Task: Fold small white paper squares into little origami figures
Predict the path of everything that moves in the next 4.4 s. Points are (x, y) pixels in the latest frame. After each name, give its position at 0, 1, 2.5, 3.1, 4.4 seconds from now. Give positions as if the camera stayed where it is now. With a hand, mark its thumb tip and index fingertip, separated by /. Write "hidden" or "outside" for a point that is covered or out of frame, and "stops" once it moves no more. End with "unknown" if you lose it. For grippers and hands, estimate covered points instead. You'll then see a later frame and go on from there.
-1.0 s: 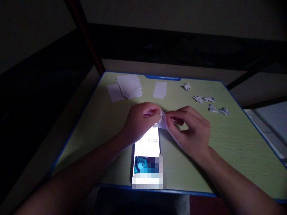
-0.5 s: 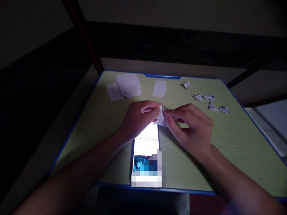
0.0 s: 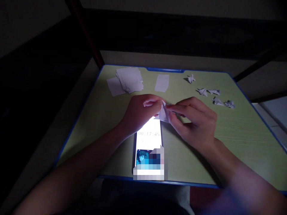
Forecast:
left hand: (161, 104)/(166, 105) (162, 105)/(166, 106) (162, 98)/(163, 99) (163, 98)/(165, 100) (167, 103)/(169, 104)
right hand: (170, 115)/(164, 112) (170, 117)/(165, 113) (170, 110)/(170, 111) (169, 111)/(171, 115) (169, 109)/(169, 105)

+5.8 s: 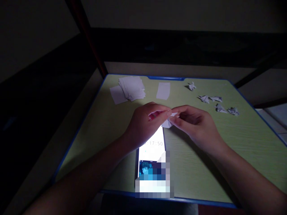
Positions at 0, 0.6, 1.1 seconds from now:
partly folded white origami paper: (169, 121) (169, 116) (168, 111)
left hand: (169, 114)/(171, 113) (168, 111)/(170, 111) (156, 102)/(156, 99)

